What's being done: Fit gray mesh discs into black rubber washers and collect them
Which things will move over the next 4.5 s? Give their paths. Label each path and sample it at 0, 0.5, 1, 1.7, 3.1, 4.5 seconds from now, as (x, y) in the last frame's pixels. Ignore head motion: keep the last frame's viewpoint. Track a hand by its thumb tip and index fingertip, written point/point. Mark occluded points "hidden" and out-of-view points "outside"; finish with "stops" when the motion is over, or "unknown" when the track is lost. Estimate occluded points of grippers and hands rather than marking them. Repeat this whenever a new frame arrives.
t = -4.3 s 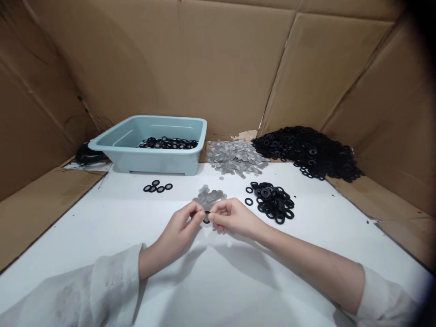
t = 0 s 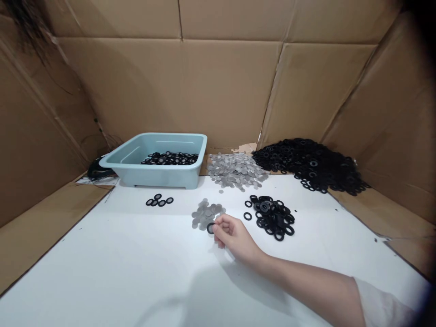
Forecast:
black rubber washer with gray mesh: (211, 228) (206, 227) (203, 224) (201, 226) (202, 223) (202, 239)
right hand: (212, 226)/(216, 229) (206, 223)/(210, 225) (203, 221)/(206, 222) (202, 225)/(205, 230) (203, 229)/(204, 222) (206, 233)/(197, 235)

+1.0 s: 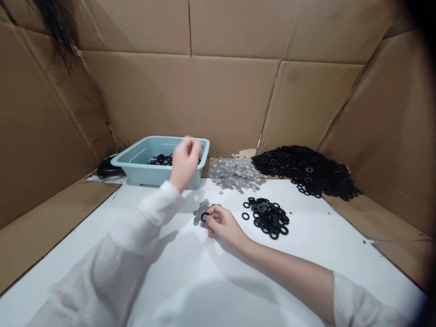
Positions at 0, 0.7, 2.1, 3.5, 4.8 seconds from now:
black rubber washer with gray mesh: (205, 217) (204, 218) (204, 216) (204, 229) (205, 230)
left hand: (196, 143)/(198, 152) (201, 219)/(197, 226) (203, 218)/(198, 229) (206, 231)/(202, 237) (205, 234)/(203, 240)
right hand: (205, 217)/(207, 218) (204, 219)/(207, 224) (205, 223)/(206, 218) (207, 227)/(199, 228) (207, 230)/(199, 234)

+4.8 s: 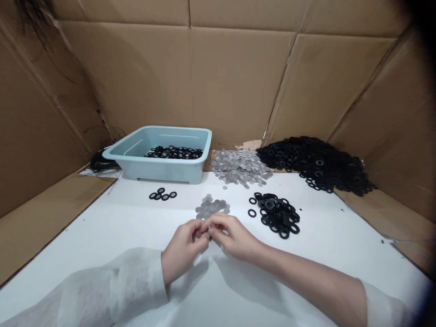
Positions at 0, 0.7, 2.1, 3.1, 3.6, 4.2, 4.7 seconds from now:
black rubber washer with gray mesh: (208, 233) hidden (146, 193) stops
black rubber washer: (252, 213) (252, 213) (214, 219) (95, 318) (102, 261) (180, 255) (205, 222)
right hand: (211, 230)/(202, 236) (259, 215)/(257, 212) (212, 219)/(215, 221) (93, 321)/(106, 309) (89, 274)/(114, 264) (171, 261)/(180, 256) (201, 221)/(206, 225)

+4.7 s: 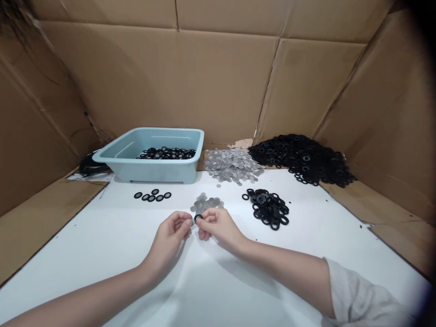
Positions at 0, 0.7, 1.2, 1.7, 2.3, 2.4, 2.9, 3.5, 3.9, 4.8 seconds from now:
black rubber washer: (199, 220) (197, 221) (195, 224) (198, 222) (198, 228) stops
gray mesh disc: (191, 221) (196, 224) (195, 227) stops
left hand: (194, 219)/(192, 221) (197, 222)/(196, 227) (193, 224)/(188, 234) (195, 222)/(193, 229) (196, 222)/(192, 235) (196, 222)/(193, 236) (197, 226)/(187, 234) (196, 221)/(193, 235) (198, 226)/(188, 236) (198, 224)/(188, 234)
right hand: (195, 219)/(201, 223) (194, 225)/(199, 226) (195, 229)/(196, 230) (200, 224)/(202, 224) (194, 230)/(200, 235) (194, 229)/(200, 233) (198, 229)/(202, 229) stops

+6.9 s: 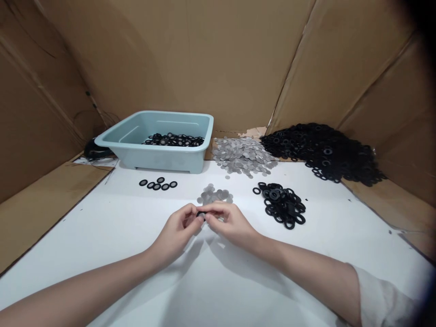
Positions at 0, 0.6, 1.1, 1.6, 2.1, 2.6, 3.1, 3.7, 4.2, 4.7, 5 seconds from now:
black rubber washer: (202, 216) (201, 221) (202, 225) (198, 220) (205, 228) (200, 221) (204, 228) (205, 228) (145, 174) (149, 182) (148, 183)
gray mesh disc: (202, 216) hidden hidden (198, 221) (199, 221) (200, 222) hidden hidden (145, 174) (146, 177) (147, 179)
left hand: (203, 216)/(198, 224) (205, 221)/(200, 230) (204, 222)/(202, 229) (202, 220)/(198, 228) (205, 224)/(201, 231) (203, 222)/(201, 230) (204, 224)/(202, 231) (205, 227)/(202, 235) (147, 173)/(149, 173) (150, 177)/(153, 179) (178, 191)/(178, 190)
right hand: (207, 216)/(196, 211) (208, 219)/(199, 219) (205, 221)/(190, 223) (205, 222)/(193, 214) (206, 223)/(194, 227) (205, 224)/(194, 219) (206, 222)/(197, 224) (207, 222)/(195, 229) (257, 192)/(253, 190) (263, 192)/(258, 192) (254, 192)/(251, 188)

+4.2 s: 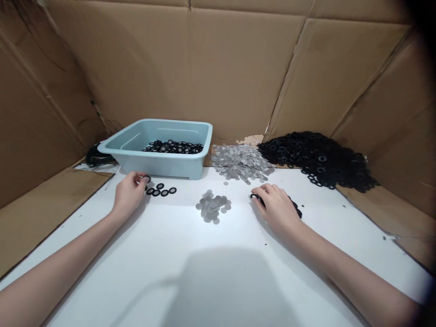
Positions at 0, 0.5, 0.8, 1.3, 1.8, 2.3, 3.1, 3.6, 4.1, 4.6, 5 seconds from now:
black rubber washer: (146, 180) (150, 187) stops
gray mesh disc: (146, 180) (148, 183) (149, 185) (150, 189) stops
black rubber washer: hidden hidden (255, 196) (218, 216) (210, 216) (209, 218) (204, 221) (207, 219) (207, 224) stops
gray mesh disc: hidden hidden hidden hidden (200, 205) (205, 218) (204, 224) (207, 222) (206, 225) stops
left hand: (149, 179)/(150, 179) (151, 183)/(154, 185) (178, 197)/(178, 196) (199, 207)/(202, 205) (197, 207)/(199, 204) (205, 217)/(202, 217) (205, 224)/(197, 226) (206, 223)/(196, 227) (206, 216)/(203, 228) (208, 227)/(197, 230) (207, 220)/(202, 232)
right hand: (255, 198)/(251, 196) (261, 198)/(257, 199) (252, 198)/(250, 194) (216, 220)/(213, 214) (210, 217)/(207, 212) (207, 221)/(208, 213) (204, 226)/(205, 226) (207, 220)/(210, 221) (206, 227)/(209, 228) (208, 229)/(210, 232) (208, 228)/(213, 233)

